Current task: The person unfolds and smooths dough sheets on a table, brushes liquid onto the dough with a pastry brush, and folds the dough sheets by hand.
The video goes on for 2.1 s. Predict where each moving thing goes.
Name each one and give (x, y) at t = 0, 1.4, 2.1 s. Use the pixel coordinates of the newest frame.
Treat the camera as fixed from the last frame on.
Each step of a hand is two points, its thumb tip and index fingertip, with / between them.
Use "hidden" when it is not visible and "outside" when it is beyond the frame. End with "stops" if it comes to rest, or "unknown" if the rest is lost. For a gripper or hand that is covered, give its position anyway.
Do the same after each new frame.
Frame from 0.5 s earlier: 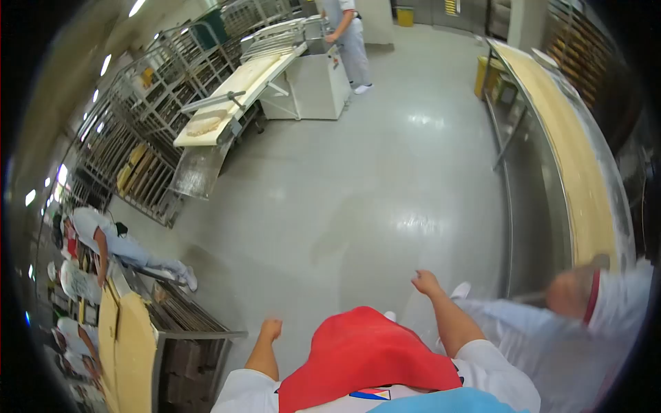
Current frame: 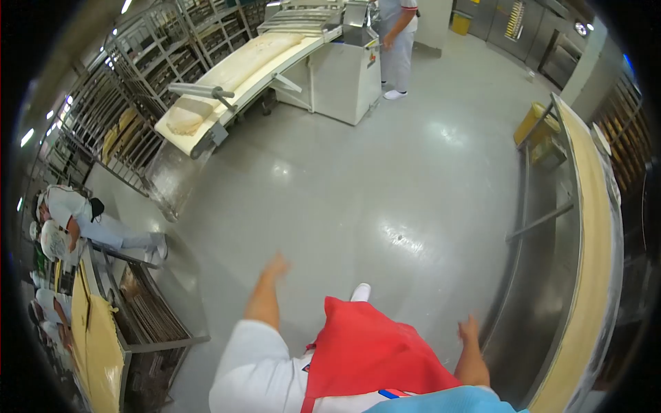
left hand: (291, 261)/(281, 252) (525, 100)/(524, 100) (610, 179)/(608, 183)
right hand: (458, 326)/(469, 314) (530, 209)/(528, 213) (534, 187)/(531, 193)

